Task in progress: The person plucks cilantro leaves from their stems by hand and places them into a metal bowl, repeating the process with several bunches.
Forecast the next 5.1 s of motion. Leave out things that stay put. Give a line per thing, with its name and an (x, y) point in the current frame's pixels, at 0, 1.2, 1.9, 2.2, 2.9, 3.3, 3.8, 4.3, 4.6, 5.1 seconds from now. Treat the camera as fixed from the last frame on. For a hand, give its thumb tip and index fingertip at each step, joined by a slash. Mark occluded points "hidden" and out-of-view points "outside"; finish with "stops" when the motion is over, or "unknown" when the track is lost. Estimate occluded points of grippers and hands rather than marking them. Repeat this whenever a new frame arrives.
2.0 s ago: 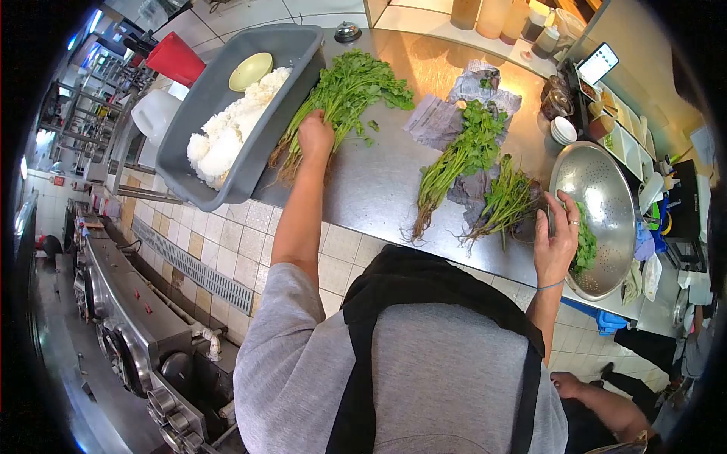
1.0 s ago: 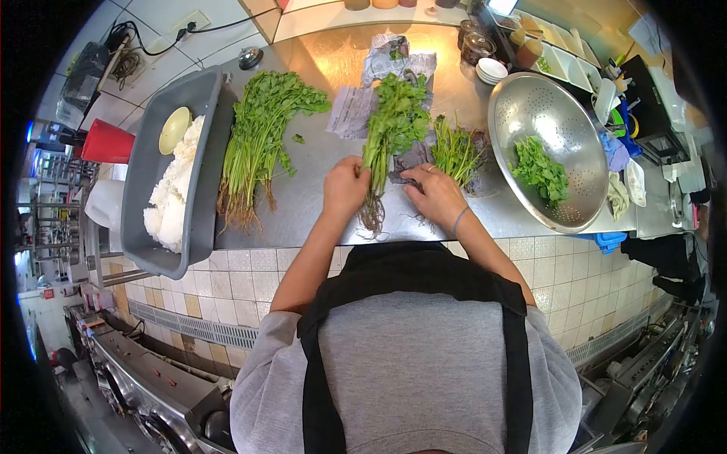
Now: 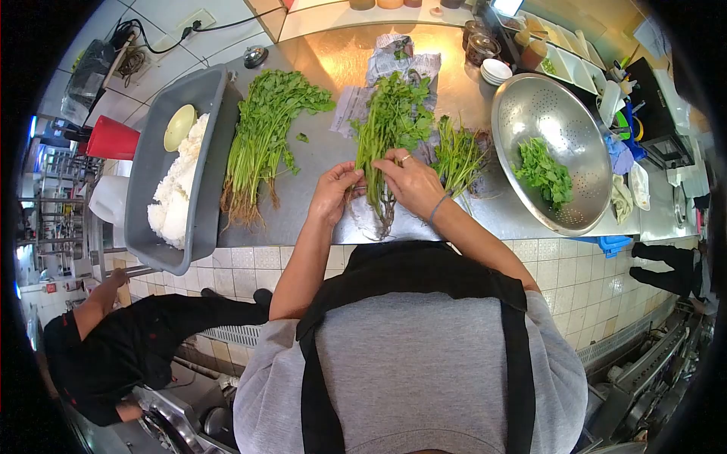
leafy cilantro sprig: (369, 148) (321, 109) (323, 96) (320, 102) (353, 111) (346, 108) (360, 109) (368, 111) stops
left hand: (359, 171)/(360, 167) (299, 132)/(308, 128) (301, 135)/(312, 129) (296, 142)/(309, 136) (320, 154)/(338, 150) (318, 147)/(334, 141) (335, 152)/(344, 147) (353, 152)/(357, 145) (353, 153)/(356, 145) (355, 158)/(355, 147)
right hand: (389, 179)/(380, 168) (373, 155)/(359, 143) (451, 162)/(444, 152) (445, 166)/(439, 158) (386, 116)/(390, 106) (400, 125)/(402, 119) (419, 116)/(420, 113) (421, 135)/(418, 119) (405, 137)/(401, 120) (401, 134)/(403, 129)

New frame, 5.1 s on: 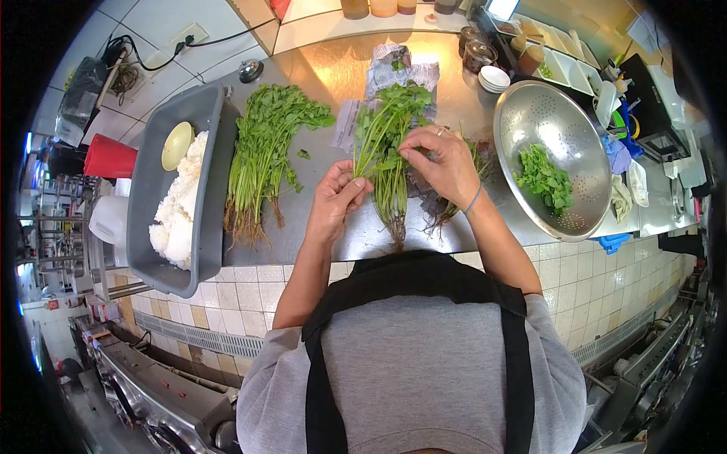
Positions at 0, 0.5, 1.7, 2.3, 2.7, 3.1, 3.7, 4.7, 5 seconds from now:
leafy cilantro sprig: (373, 134) (297, 113) hidden hidden hidden hidden hidden hidden hidden
thin cilantro stem: (403, 153) (449, 159) (485, 203) (493, 206) (492, 209) (497, 182) (507, 188) (502, 190) (499, 190)
left hand: (361, 178)/(360, 166) (292, 152)/(289, 143) (433, 175)/(430, 170) (451, 180)/(457, 173) (449, 189)/(453, 180) (470, 196)/(474, 189) (481, 200)/(491, 200) (480, 190)/(482, 197) (483, 192)/(485, 200)
right hand: (407, 153)/(409, 147) (444, 152)/(445, 149) (531, 201)/(531, 192) (535, 194)/(534, 185) (528, 193)/(527, 185) (521, 186)/(522, 175) (521, 178)/(523, 188) (531, 183)/(526, 178) (516, 197)/(517, 185)

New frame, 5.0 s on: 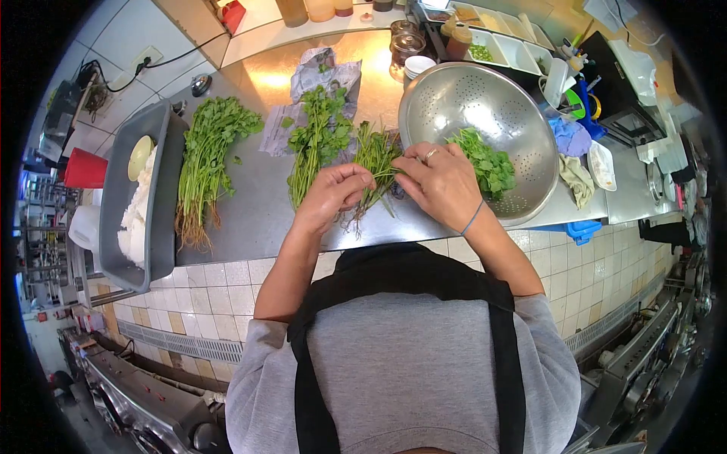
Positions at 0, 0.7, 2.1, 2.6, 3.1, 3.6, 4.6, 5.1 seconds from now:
thin cilantro stem: (384, 175) (369, 167) hidden hidden hidden hidden hidden hidden
long branching cilantro sprig: hidden hidden (265, 151) (215, 142) (191, 125) (253, 134) (300, 147) (296, 148)
left hand: (369, 179)/(372, 187) (372, 178)/(367, 164) (267, 170)/(270, 168) (213, 156)/(222, 148) (182, 137)/(195, 126) (242, 142)/(258, 144) (278, 162)/(290, 178) (277, 162)/(287, 177)
right hand: (403, 179)/(402, 167) (477, 145)/(478, 144) (323, 210)/(305, 198) (320, 209)/(300, 200) (322, 208)/(300, 196) (363, 125)/(361, 118) (390, 105)/(387, 98) (385, 129)/(382, 124)

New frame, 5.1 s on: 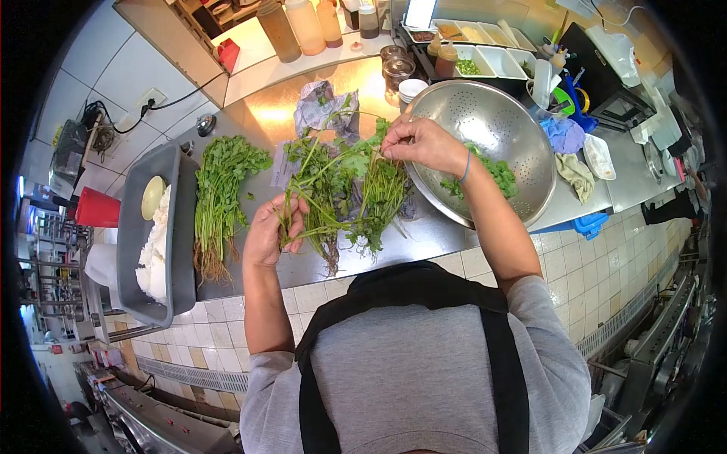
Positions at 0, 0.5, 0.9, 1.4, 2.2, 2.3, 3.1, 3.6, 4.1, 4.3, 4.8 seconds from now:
long branching cilantro sprig: (309, 182) (307, 186) (302, 187) (296, 189) (303, 197) (301, 199) (316, 204) (319, 192) (313, 192) (313, 195) (291, 188)
left hand: (292, 196)/(303, 209) (289, 199)/(300, 212) (284, 201)/(296, 211) (282, 209)/(293, 215) (295, 215)/(302, 215) (295, 216)/(302, 216) (308, 218)/(317, 222) (312, 208)/(322, 215) unknown
right hand: (388, 156)/(385, 152) (438, 122)/(431, 121) (453, 132)/(447, 133) (429, 141)/(422, 144) (360, 169)/(354, 163) (360, 170)/(355, 166) (358, 193)/(353, 189) (416, 102)/(410, 97) (394, 115)/(393, 115) (398, 110)/(394, 111) (485, 132)/(486, 129)

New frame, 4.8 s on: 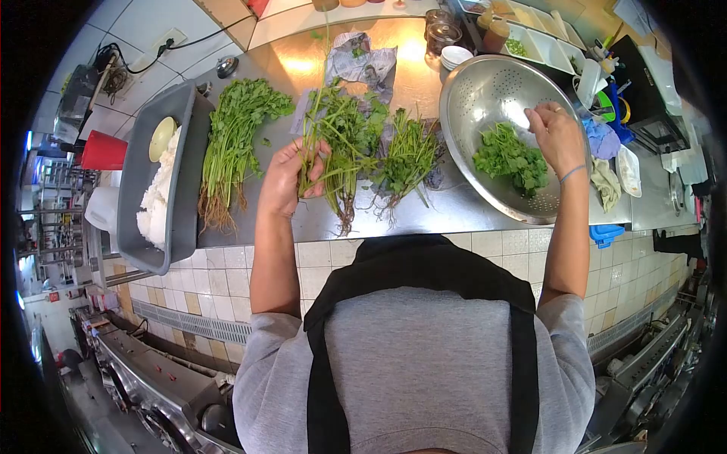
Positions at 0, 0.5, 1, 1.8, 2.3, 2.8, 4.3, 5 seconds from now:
long branching cilantro sprig: (316, 136) (310, 134) (297, 140) (305, 147) (302, 148) (306, 156) (311, 121) (298, 120)
left hand: (311, 141)/(325, 152) (302, 134)/(316, 141) (298, 142)/(311, 150) (307, 151)/(318, 163) (307, 156)/(317, 153) (310, 156)/(320, 151) (309, 126)/(318, 126) (295, 121)/(305, 123)
right hand: (532, 116)/(533, 113) (390, 159)/(392, 149) (394, 123)/(396, 122) (345, 160)/(337, 159) (350, 163)/(348, 165) (330, 178)/(324, 173) (501, 125)/(497, 116) (400, 105)/(375, 121)

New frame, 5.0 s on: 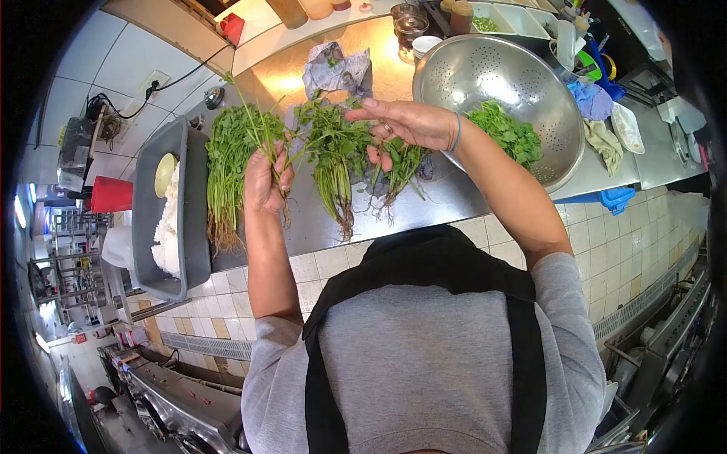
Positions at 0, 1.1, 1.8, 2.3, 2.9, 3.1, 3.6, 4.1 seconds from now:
bunch of cilantro with roots: (335, 157) (328, 149) (326, 150) (306, 144) (342, 129) (381, 144) (379, 149) (377, 154)
long branching cilantro sprig: (271, 138) (380, 159) hidden hidden hidden hidden hidden hidden
left hand: (275, 139)/(285, 139) (342, 184)/(333, 176) (340, 181)/(317, 174) (311, 172)/(288, 148) (343, 168)/(332, 135) (372, 194)/(373, 161) (375, 204)/(365, 191) (361, 190)/(361, 189)
right hand: (363, 104)/(351, 124) (423, 119)/(411, 72) (367, 194)/(362, 190) (393, 180)/(390, 171) (405, 180)/(395, 159) (422, 173)/(417, 146) (427, 183)/(422, 167) (406, 193)/(399, 181)

